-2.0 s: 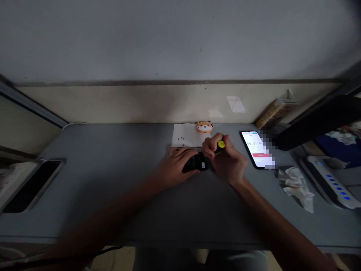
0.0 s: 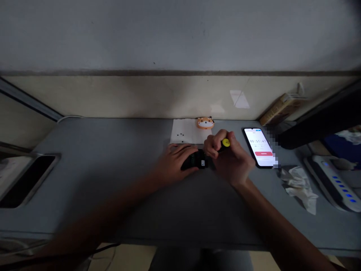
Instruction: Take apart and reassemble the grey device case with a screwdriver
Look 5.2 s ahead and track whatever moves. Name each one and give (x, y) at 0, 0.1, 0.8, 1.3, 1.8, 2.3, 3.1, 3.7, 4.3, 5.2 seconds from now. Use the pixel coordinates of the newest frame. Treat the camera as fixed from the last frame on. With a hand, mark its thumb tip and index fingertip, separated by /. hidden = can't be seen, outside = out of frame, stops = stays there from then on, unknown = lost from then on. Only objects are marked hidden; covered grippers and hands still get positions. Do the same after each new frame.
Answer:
black and yellow screwdriver: (223, 145) (223, 145) (222, 146) (219, 148) (224, 145) (226, 143) (224, 144) (226, 142) (233, 141) (217, 147)
left hand: (199, 168)/(200, 152) (198, 167)/(198, 151) (199, 167)/(199, 152) (199, 167)/(199, 152) (199, 166)/(200, 152) (198, 166)/(198, 151) (199, 167)/(199, 152) (198, 167)/(199, 152) (195, 161)/(196, 155) (179, 142)/(180, 149)
right hand: (232, 126)/(220, 151) (232, 127)/(220, 151) (230, 128)/(220, 151) (228, 129)/(218, 154) (231, 126)/(220, 151) (235, 123)/(223, 148) (235, 125)/(223, 149) (235, 125)/(224, 148) (241, 122)/(234, 147) (221, 133)/(222, 148)

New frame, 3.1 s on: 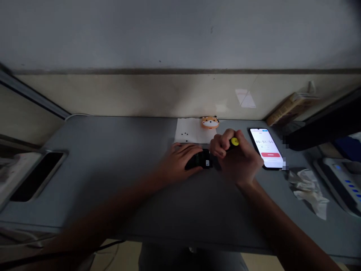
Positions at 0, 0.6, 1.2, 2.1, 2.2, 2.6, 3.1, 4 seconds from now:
black and yellow screwdriver: (231, 144) (233, 142) (240, 141) (223, 146) (216, 149) (235, 139) (238, 139) (265, 133)
left hand: (204, 167)/(203, 151) (202, 167)/(203, 151) (199, 160)/(200, 155) (183, 141)/(184, 148) (184, 141)/(186, 148) (194, 149)/(195, 151) (196, 152)/(196, 153) (202, 134)/(201, 135)
right hand: (243, 124)/(230, 149) (243, 124)/(231, 148) (249, 121)/(241, 147) (227, 132)/(229, 148) (217, 136)/(220, 151) (244, 127)/(248, 141) (249, 124)/(252, 138) (277, 122)/(276, 130)

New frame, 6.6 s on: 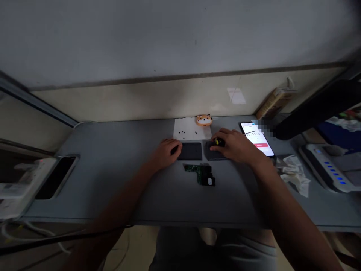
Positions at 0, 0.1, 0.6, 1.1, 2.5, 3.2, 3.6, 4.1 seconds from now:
black and yellow screwdriver: (220, 142) (218, 142) (215, 144) (215, 143) stops

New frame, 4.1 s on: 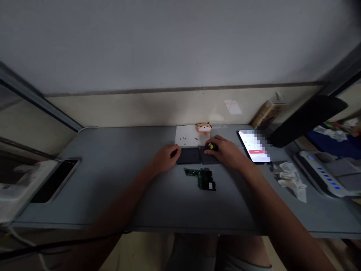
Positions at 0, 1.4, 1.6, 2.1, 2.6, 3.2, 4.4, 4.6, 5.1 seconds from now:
black and yellow screwdriver: (213, 147) (216, 149) (219, 166) (214, 167) (202, 158) (200, 160) (215, 136) (219, 135) (222, 136)
green circuit board: (204, 178) (204, 178) (204, 178) (197, 157) (190, 153) (190, 155) (194, 158) stops
left hand: (180, 151)/(179, 156) (173, 145)/(176, 146) (171, 148)/(173, 150) (172, 152)/(175, 150) (173, 152)/(177, 153) (172, 152)/(176, 152) (193, 163)/(197, 149) (193, 163)/(197, 149) (194, 165)/(197, 152)
right hand: (205, 151)/(205, 147) (207, 149)/(205, 148) (206, 163)/(204, 163) (198, 166)/(197, 158) (192, 161)/(191, 155) (195, 164)/(191, 158) (212, 127)/(209, 136) (223, 122)/(214, 134) (227, 122)/(218, 134)

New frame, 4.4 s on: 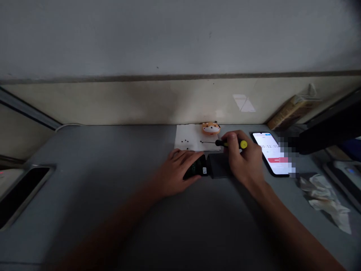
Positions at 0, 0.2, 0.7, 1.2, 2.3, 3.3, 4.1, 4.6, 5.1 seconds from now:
black and yellow screwdriver: (232, 143) (237, 141) (239, 141) (241, 146) (239, 147) (232, 149) (230, 152) (229, 152) (226, 148)
tiny black screw: (200, 141) (199, 140) (199, 142) (195, 155) (196, 159) hidden hidden hidden hidden
left hand: (198, 174)/(204, 156) (198, 174)/(203, 156) (200, 176)/(204, 160) (193, 162)/(194, 157) (193, 159)/(192, 161) (203, 181)/(202, 155) (201, 177)/(202, 157) (199, 177)/(202, 158) (200, 178)/(199, 167)
right hand: (230, 131)/(222, 141) (246, 124)/(228, 139) (250, 123)/(232, 138) (253, 126)/(237, 143) (249, 124)/(230, 145) (227, 140)/(225, 148) (223, 144)/(221, 151) (220, 145)/(220, 151) (217, 141)/(219, 150)

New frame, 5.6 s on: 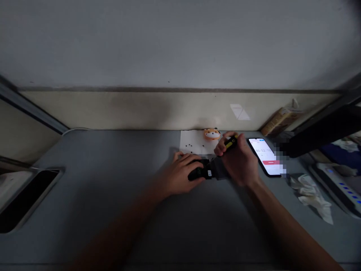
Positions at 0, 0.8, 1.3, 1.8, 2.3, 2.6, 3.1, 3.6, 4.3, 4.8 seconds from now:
black and yellow screwdriver: (227, 145) (226, 145) (226, 148) (228, 146) (228, 145) (235, 148) (225, 148) (226, 150) (238, 149) (237, 149)
right hand: (243, 130)/(226, 140) (232, 134)/(226, 144) (228, 139)/(228, 144) (239, 129)/(225, 142) (242, 128)/(222, 137) (225, 137)/(229, 147) (235, 133)/(221, 144) (232, 137)/(220, 146) (235, 137)/(230, 146) (235, 135)/(227, 147)

